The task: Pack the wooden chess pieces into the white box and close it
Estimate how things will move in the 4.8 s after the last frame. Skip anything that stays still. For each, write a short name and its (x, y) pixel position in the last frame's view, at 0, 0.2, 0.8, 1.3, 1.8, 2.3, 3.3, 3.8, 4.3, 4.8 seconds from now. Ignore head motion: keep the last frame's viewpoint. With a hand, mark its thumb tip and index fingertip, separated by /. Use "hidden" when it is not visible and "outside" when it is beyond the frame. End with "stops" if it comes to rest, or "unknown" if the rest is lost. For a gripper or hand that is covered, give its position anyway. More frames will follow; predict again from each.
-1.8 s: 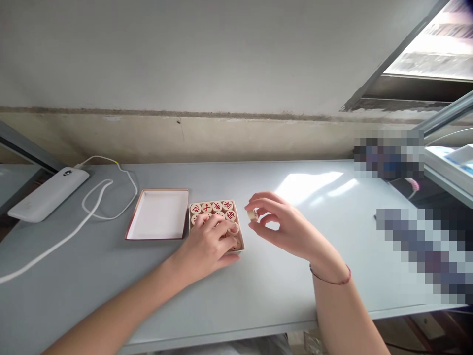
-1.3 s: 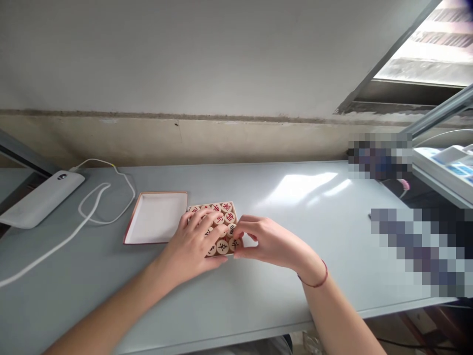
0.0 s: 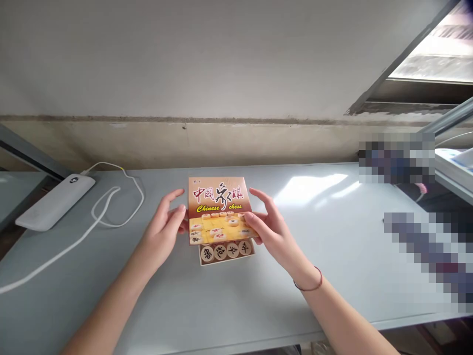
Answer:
printed Chinese chess box lid: (219, 209) (221, 217) (223, 234) (225, 214) stops
left hand: (187, 204)/(187, 196) (196, 213)/(197, 207) (204, 243)/(207, 227) (203, 222)/(204, 210) (190, 194)/(187, 201) (194, 187)/(191, 195) stops
right hand: (246, 214)/(245, 194) (243, 213)/(237, 202) (247, 242)/(236, 222) (246, 223)/(242, 206) (253, 196)/(251, 200) (245, 181)/(246, 187) (246, 185)/(248, 192) stops

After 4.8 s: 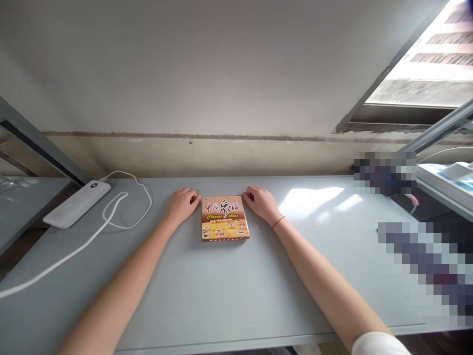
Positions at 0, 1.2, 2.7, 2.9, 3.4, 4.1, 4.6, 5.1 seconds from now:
printed Chinese chess box lid: (225, 218) (225, 218) (225, 218) (225, 218) (224, 218) (200, 200) (188, 202) (179, 207)
left hand: (198, 196)/(195, 203) (198, 196)/(194, 203) (198, 196)/(194, 202) (198, 197)/(194, 203) (199, 206)/(203, 205) (202, 227)/(205, 205) (176, 213)/(179, 208) (179, 219)/(188, 212)
right hand: (246, 194)/(248, 201) (245, 193)/(248, 201) (246, 194)/(248, 200) (246, 193)/(248, 200) (243, 201)/(245, 216) (236, 208)/(230, 198) (245, 206)/(240, 201) (246, 210)/(238, 203)

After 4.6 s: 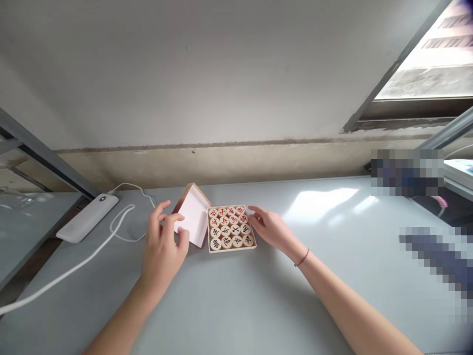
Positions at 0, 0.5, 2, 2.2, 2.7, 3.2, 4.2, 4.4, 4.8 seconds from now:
printed Chinese chess box lid: (192, 214) (183, 218) (169, 234) stops
white box of chess pieces: (231, 229) (231, 229) (221, 234) stops
wooden chess piece with red character: (214, 212) (214, 212) (214, 212) (214, 212) (208, 214) (203, 215) (260, 205) stops
left hand: (181, 227)/(183, 221) (183, 231)/(192, 223) (182, 246)/(196, 247) (194, 227)/(198, 225) (204, 215)/(201, 220) (212, 216)/(210, 216) (205, 218)/(203, 218) (204, 218)/(203, 218) (208, 214)/(211, 214)
right hand: (251, 215)/(246, 209) (252, 219)/(244, 211) (243, 229)/(238, 217) (242, 228)/(237, 216) (243, 228)/(235, 216) (237, 224)/(235, 207) (258, 206)/(256, 202) (258, 207)/(257, 201) (250, 212)/(246, 206)

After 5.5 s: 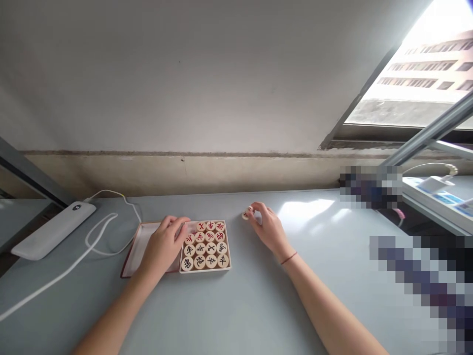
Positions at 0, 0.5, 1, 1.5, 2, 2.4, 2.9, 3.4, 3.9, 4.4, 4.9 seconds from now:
wooden chess piece with red character: (201, 226) (201, 226) (201, 226) (201, 227) (207, 226) (256, 203) (255, 212) stops
wooden chess piece with red character: hidden hidden hidden hidden hidden (207, 224) (217, 235) (265, 206) (259, 209) (257, 209) (255, 209)
left hand: (186, 225)/(190, 223) (185, 227)/(189, 225) (184, 227)/(189, 225) (199, 225)/(194, 232) (208, 228)/(208, 226) (207, 225)/(204, 222) (219, 240)/(218, 230) (214, 239)/(221, 235) (211, 238)/(221, 237) (210, 239)/(220, 237) (208, 236)/(215, 236)
right hand: (250, 213)/(249, 209) (247, 215)/(245, 213) (246, 215)/(243, 209) (225, 229)/(226, 229) (221, 237)/(218, 227) (254, 212)/(252, 207) (233, 228)/(232, 224) (262, 206)/(259, 201) (257, 211)/(256, 212) stops

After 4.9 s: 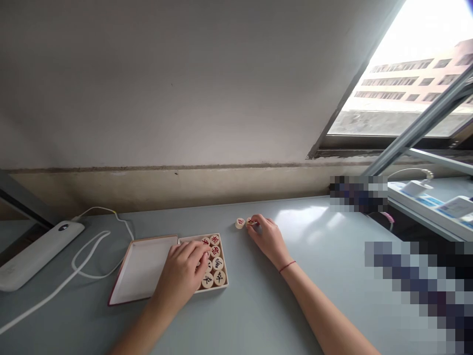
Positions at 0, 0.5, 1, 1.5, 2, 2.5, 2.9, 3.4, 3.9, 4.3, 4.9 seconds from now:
wooden chess piece with red character: hidden hidden hidden (213, 248) (262, 213) (257, 225) stops
wooden chess piece with red character: hidden hidden hidden hidden (199, 239) (206, 247) (215, 251) (262, 217) (257, 222) stops
left hand: (203, 253)/(211, 252) (200, 249)/(203, 247) (204, 242)/(202, 247) (214, 250)/(213, 249) (202, 245)/(199, 240) (210, 251)/(209, 240) (214, 258)/(219, 246) (189, 241)/(191, 236) (190, 242)/(193, 240) (210, 241)/(208, 247) (221, 239)/(220, 239)
right hand: (251, 225)/(250, 225) (248, 225)/(246, 221) (222, 248)/(219, 246) (219, 254)/(213, 244) (261, 217)/(260, 217) (257, 224)/(254, 223) (215, 261)/(212, 255) (262, 221)/(259, 219) (258, 226)/(255, 223) (236, 239)/(230, 235) (221, 251)/(219, 240)

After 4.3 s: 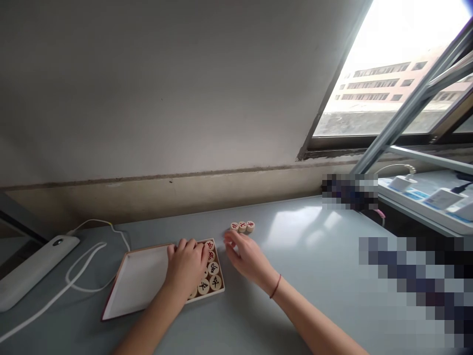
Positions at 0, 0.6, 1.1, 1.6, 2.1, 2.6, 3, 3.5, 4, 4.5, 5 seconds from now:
wooden chess piece with red character: (209, 246) (216, 244) (264, 224) (259, 229) stops
wooden chess piece with red character: hidden hidden (205, 248) (213, 255) (268, 219) (261, 224) stops
left hand: (205, 248)/(204, 254) (216, 245)/(214, 244) (203, 253)/(206, 248) (213, 265)/(219, 251) (176, 247)/(173, 240) (174, 250)/(175, 241) (181, 250)/(184, 245) (181, 255)/(194, 251) (180, 258)/(196, 250) (181, 262)/(192, 264) (182, 260)/(191, 257)
right hand: (231, 244)/(225, 240) (216, 256)/(214, 245) (264, 224)/(262, 222) (213, 264)/(209, 259) (268, 224)/(263, 220) (262, 228)/(259, 223) (255, 227)/(254, 225) (208, 265)/(203, 248) (194, 285)/(191, 256) (198, 281)/(195, 265) (199, 280)/(195, 262)

